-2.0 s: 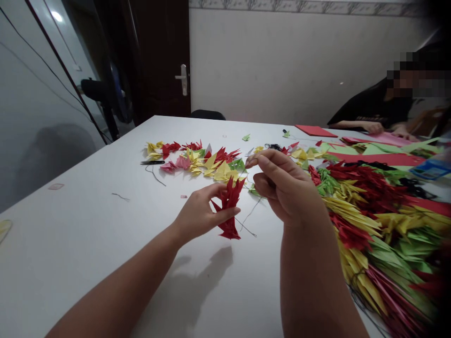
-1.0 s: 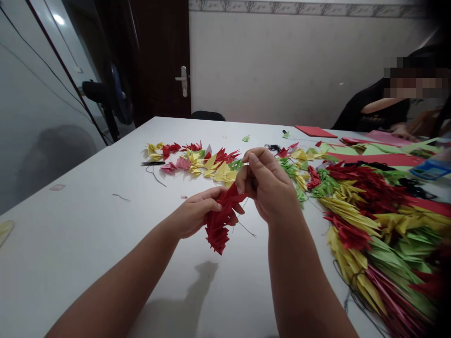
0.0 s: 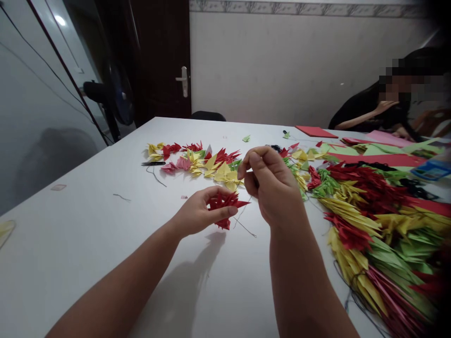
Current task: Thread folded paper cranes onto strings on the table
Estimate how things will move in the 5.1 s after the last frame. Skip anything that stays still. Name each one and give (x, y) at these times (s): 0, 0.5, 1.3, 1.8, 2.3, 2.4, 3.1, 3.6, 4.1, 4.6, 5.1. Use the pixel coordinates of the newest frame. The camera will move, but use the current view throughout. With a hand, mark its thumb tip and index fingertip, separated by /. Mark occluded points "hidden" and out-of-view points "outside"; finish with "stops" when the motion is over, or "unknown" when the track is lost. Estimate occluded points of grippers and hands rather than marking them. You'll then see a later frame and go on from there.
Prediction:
string of red paper cranes: (225, 207) (232, 206) (228, 213) (228, 210) (232, 213) (230, 209) (231, 208) (227, 202) (226, 195) (228, 200) (225, 208)
left hand: (238, 209)/(234, 198) (235, 238)/(239, 209) (230, 212)/(234, 205) (235, 213)/(231, 209) (238, 218)/(236, 209) (237, 213)/(235, 200) (222, 205)/(230, 192) (219, 206)/(238, 209) (216, 200)/(224, 202) (221, 207)/(226, 210) (214, 203)/(227, 214)
right hand: (250, 151)/(251, 165) (266, 144)/(263, 158) (259, 146)/(259, 159) (254, 148)/(255, 161) (250, 150)/(250, 162) (247, 151)/(249, 164) (253, 149)/(252, 162) (278, 141)/(276, 154) (283, 143)/(280, 153) (281, 142)/(278, 153) (266, 145)/(264, 158)

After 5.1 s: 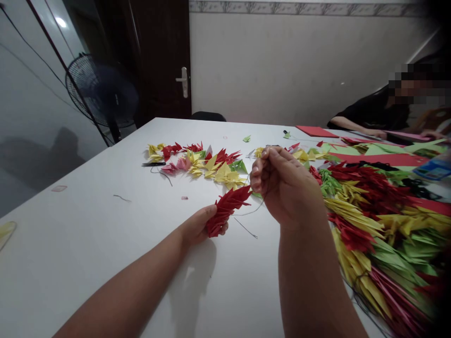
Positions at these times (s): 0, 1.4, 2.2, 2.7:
left hand: (215, 204)/(227, 215) (224, 214)/(234, 204) (222, 217)/(237, 204) (231, 212)/(241, 213)
right hand: (267, 145)/(265, 159) (248, 151)/(249, 165) (256, 148)/(253, 161) (273, 144)/(269, 156)

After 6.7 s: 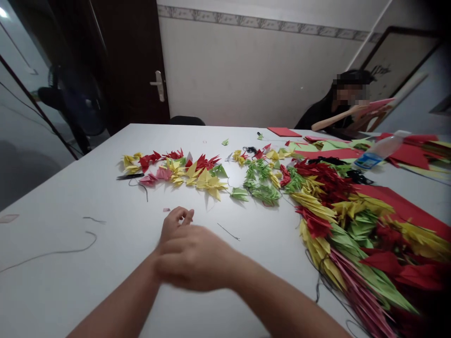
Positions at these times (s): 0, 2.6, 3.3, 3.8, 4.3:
string of yellow paper cranes: (239, 158) hidden (193, 198) (164, 270) (166, 260)
left hand: (193, 212)/(190, 223) (196, 214)/(195, 223) (206, 229)/(195, 206) (153, 289)/(157, 275) (141, 281)/(143, 248)

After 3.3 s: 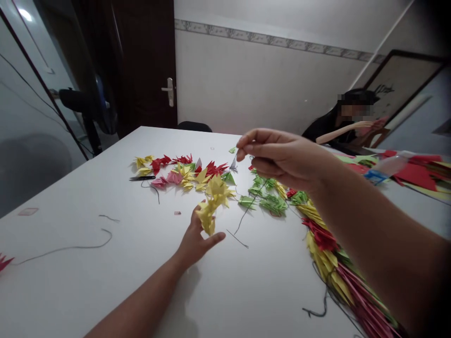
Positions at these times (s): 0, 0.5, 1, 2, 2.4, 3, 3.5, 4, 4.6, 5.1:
string of yellow paper cranes: (212, 204) (183, 270) (181, 261) (195, 248) (191, 245) (198, 243) (197, 243) (196, 241) (200, 245) (197, 241)
left hand: (222, 233)/(209, 210) (172, 287)/(173, 275) (157, 280)/(158, 248) (171, 250)/(177, 244) (172, 249)/(179, 242) (170, 246)/(178, 239) (165, 242)/(171, 236) stops
right hand: (244, 149)/(241, 148) (273, 242)/(270, 243) (242, 243)/(237, 226) (242, 247)/(230, 243) (212, 260)/(208, 236) (237, 246)/(230, 228) (244, 248)/(242, 247) (273, 233)/(275, 236) (291, 245)/(295, 246) (317, 232)/(315, 228)

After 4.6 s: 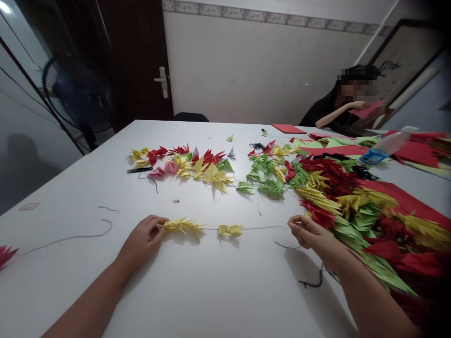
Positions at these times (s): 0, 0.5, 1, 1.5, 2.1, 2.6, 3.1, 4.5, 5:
string of yellow paper cranes: (197, 228) (194, 225) (191, 225) (195, 223) (190, 222) (201, 224) (205, 225) (217, 224) (191, 224)
right hand: (287, 222)/(291, 224) (313, 209)/(312, 207) (218, 231)/(210, 217) (249, 226)/(237, 214) (189, 240)/(188, 216) (217, 224)/(211, 223) (230, 225)/(218, 224) (179, 230)/(177, 226) (191, 225)/(189, 225)

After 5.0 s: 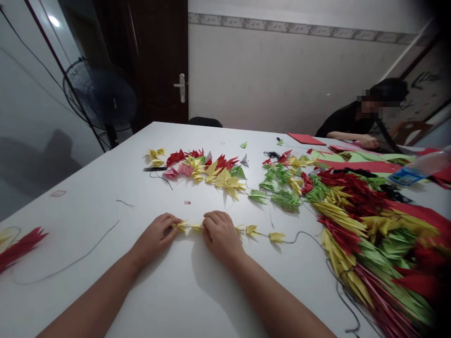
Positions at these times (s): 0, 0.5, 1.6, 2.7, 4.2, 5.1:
string of yellow paper cranes: (202, 227) (228, 230) (232, 231) (203, 233) stops
left hand: (178, 227)/(184, 224) (178, 230)/(180, 230) (178, 231)/(175, 235) (180, 233)/(179, 233) (191, 238)/(192, 223) (189, 228)/(188, 232)
right hand: (202, 227)/(200, 227) (194, 229)/(194, 232) (194, 231)/(194, 230) (202, 241)/(199, 226) (209, 230)/(209, 233) (213, 231)/(210, 225)

